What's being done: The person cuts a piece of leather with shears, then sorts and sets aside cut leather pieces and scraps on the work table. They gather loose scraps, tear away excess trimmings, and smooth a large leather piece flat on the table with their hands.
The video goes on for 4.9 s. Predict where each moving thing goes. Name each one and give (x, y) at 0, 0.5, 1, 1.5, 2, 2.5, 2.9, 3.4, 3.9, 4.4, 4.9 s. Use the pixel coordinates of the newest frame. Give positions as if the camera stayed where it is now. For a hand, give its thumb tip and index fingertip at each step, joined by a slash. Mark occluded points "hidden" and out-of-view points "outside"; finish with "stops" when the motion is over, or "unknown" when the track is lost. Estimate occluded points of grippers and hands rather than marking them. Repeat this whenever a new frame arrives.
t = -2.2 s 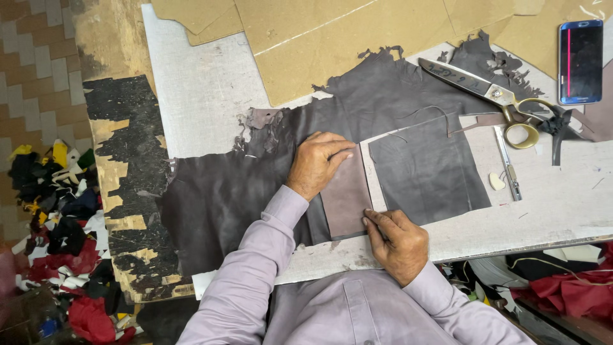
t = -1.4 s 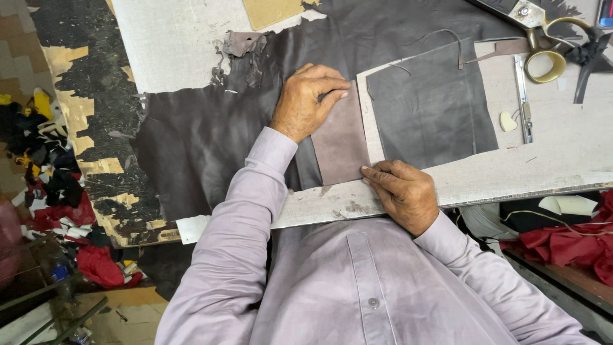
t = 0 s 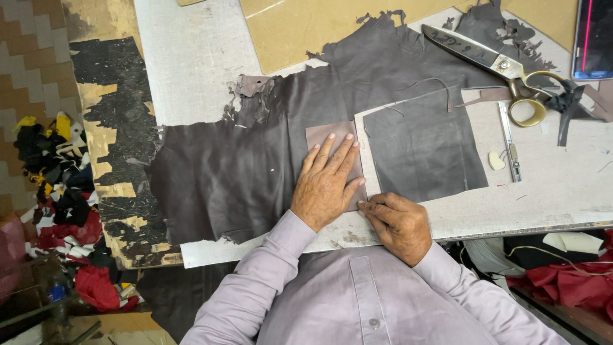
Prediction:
metal utility knife: (509, 141) (509, 141) (509, 141) (509, 141) (519, 124) (355, 99) (293, 102) (291, 101) (337, 93) (358, 88) (350, 201)
left hand: (364, 181)/(357, 143) (364, 180)/(352, 136) (363, 181)/(351, 137) (359, 180)/(347, 136) (368, 181)/(355, 136) (358, 175)/(347, 131) (354, 172)/(340, 134) (354, 172)/(341, 134) (357, 171)/(345, 128) (357, 172)/(346, 130) (326, 135)/(342, 136)
right hand: (363, 210)/(362, 203) (364, 210)/(363, 204) (362, 211)/(362, 203) (491, 152)/(498, 140) (519, 140)/(527, 123) (382, 116)/(372, 101) (326, 114)/(308, 108) (329, 117)/(310, 107) (367, 106)/(354, 101) (389, 107)/(376, 98) (360, 216)/(350, 183)

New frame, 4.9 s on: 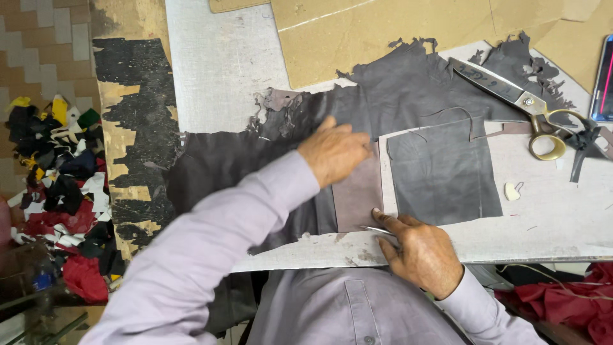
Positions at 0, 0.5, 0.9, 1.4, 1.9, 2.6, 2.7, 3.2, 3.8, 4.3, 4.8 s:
metal utility knife: (381, 232) (303, 173) (286, 151) (287, 149) (295, 188) (350, 229) (376, 196) (395, 171) (495, 195) (606, 174) (549, 140)
tapered brown leather piece: (357, 192) (357, 192) (357, 192) (357, 192) (357, 192) (357, 192) (357, 192) (363, 199) (414, 210) (442, 193) (434, 177)
square dark leather piece: (443, 174) (443, 174) (443, 174) (443, 174) (443, 174) (443, 174) (443, 174) (443, 174) (443, 174) (443, 174) (490, 158)
rectangular leather piece, dark with brown back: hidden hidden hidden hidden hidden hidden hidden (361, 153) (430, 160) hidden hidden
left hand: (353, 158)/(368, 160) (336, 148)/(362, 153) (332, 145)/(357, 151) (332, 143)/(356, 151) (333, 141)/(356, 151) (336, 143)/(365, 139) (337, 134)/(366, 119) (330, 134)/(342, 97) (426, 229)/(421, 182) (447, 201)/(435, 162) (436, 185)/(413, 149)
right hand: (383, 241)/(374, 208) (322, 188)/(325, 168) (314, 169)/(316, 152) (313, 172)/(314, 155) (316, 211)/(318, 193) (370, 247)/(371, 229) (372, 205)/(390, 189) (372, 188)/(376, 188) (429, 200)/(440, 204) (523, 180)/(530, 169) (490, 163)/(498, 150)

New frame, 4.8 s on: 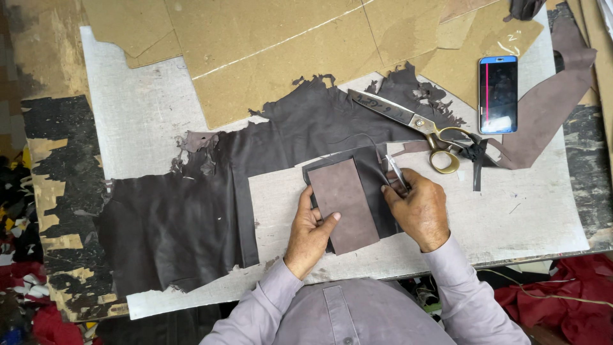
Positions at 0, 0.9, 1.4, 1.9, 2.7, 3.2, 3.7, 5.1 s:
metal utility knife: (397, 172) (518, 174) (383, 184) (288, 195) (325, 193) (334, 197) hidden (507, 205)
large ragged dark leather hide: (196, 211) (196, 211) (183, 220) (216, 218) (268, 215) (267, 213) (272, 129) (261, 193)
tapered brown leather piece: (344, 206) (458, 198) (459, 202) (459, 202) (459, 202) (459, 202) hidden (477, 194)
square dark leather piece: (375, 187) (496, 179) (393, 220) stops
left hand: (338, 215)/(319, 183) (288, 237)/(274, 211) (239, 265)/(233, 254) (197, 265)/(179, 253) (190, 244)/(172, 229) (187, 234)/(179, 231) (162, 144)/(116, 129) (257, 252)/(258, 236)
right hand: (384, 191)/(392, 177) (478, 196)/(488, 172) (358, 200)/(370, 175) (266, 202)/(272, 199) (315, 191)/(331, 192) (319, 204)/(319, 206) (343, 102)/(336, 90) (495, 197)/(503, 194)

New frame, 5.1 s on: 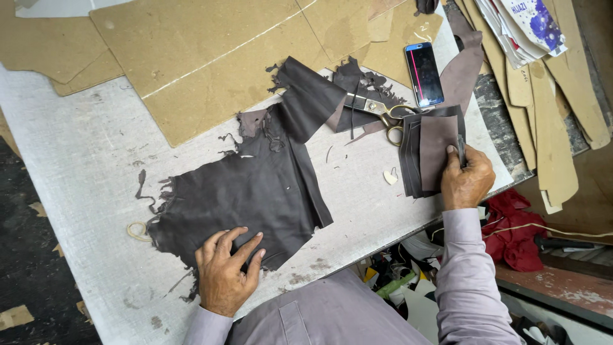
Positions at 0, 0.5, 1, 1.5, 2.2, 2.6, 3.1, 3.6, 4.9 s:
metal utility knife: (462, 153) (524, 126) (461, 145) (409, 168) (331, 198) (237, 226) (260, 200) (329, 142) (272, 193)
large ragged dark leather hide: (249, 196) (191, 234) stops
tapered brown leather piece: (438, 151) (480, 132) (400, 143) stops
rectangular leather piece, dark with brown back: (443, 112) (448, 125) (446, 138) (365, 158) (299, 195) (234, 184) (231, 191) (233, 187) (231, 184)
left hand: (263, 254)/(260, 238) (263, 253)/(259, 237) (260, 252)/(257, 240) (248, 256)/(238, 247) (241, 248)/(231, 224) (197, 226)/(179, 197) (198, 219)/(191, 195) (198, 214)/(189, 196) (186, 218)/(142, 208)
right hand: (452, 149)/(457, 146) (492, 129)/(485, 120) (443, 151)/(451, 155) (377, 158)/(386, 155) (309, 197)/(309, 192) (259, 208)/(229, 198) (273, 194)/(251, 174) (307, 143)/(304, 132) (269, 191)/(261, 175)

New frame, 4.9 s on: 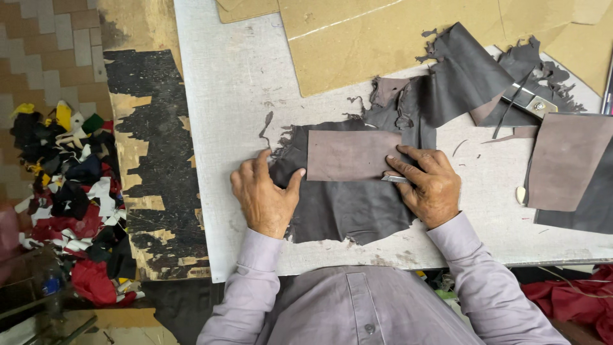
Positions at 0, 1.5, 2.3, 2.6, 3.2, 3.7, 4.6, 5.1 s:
metal utility knife: (395, 178) (395, 180) (398, 178) (399, 178) (436, 142) (309, 159) (311, 71) (351, 118)
tan rubber band: hidden (221, 172) (206, 174) stops
left hand: (302, 175)/(268, 154) (211, 156)/(200, 144) (379, 216)/(364, 159) (381, 221)/(364, 159) (386, 227)/(364, 165) (384, 221)/(361, 161) (380, 214)/(359, 156) (381, 220)/(358, 160)
right hand: (391, 175)/(390, 156) (400, 179)/(393, 159) (401, 172)/(396, 151) (398, 169)/(396, 149) (412, 152)/(425, 129) (343, 152)/(300, 156) (316, 115)/(296, 124) (340, 102)/(329, 95)

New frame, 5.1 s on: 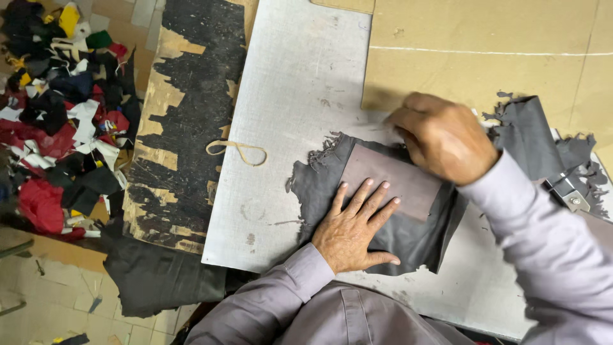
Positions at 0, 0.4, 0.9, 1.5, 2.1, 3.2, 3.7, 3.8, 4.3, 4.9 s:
metal utility knife: (407, 156) (429, 212) (464, 207) (340, 201) (412, 226) (445, 199) (427, 232) (421, 243) (465, 238) (367, 150)
left hand: (398, 264)/(395, 198) (397, 268)/(394, 202) (358, 202)/(365, 183) (343, 194)/(371, 179) (346, 182)/(385, 184) (410, 220)/(440, 184) (409, 220)/(439, 183) (410, 221)/(438, 183) (391, 208)/(400, 187) (373, 201)/(375, 175)
right hand: (406, 138)/(398, 128) (426, 209)/(428, 188) (447, 221)/(465, 198) (358, 216)/(343, 200) (434, 246)/(420, 224) (440, 206)/(451, 191) (422, 240)/(431, 226) (417, 253)/(425, 238) (461, 248)/(464, 230) (380, 158)/(376, 151)

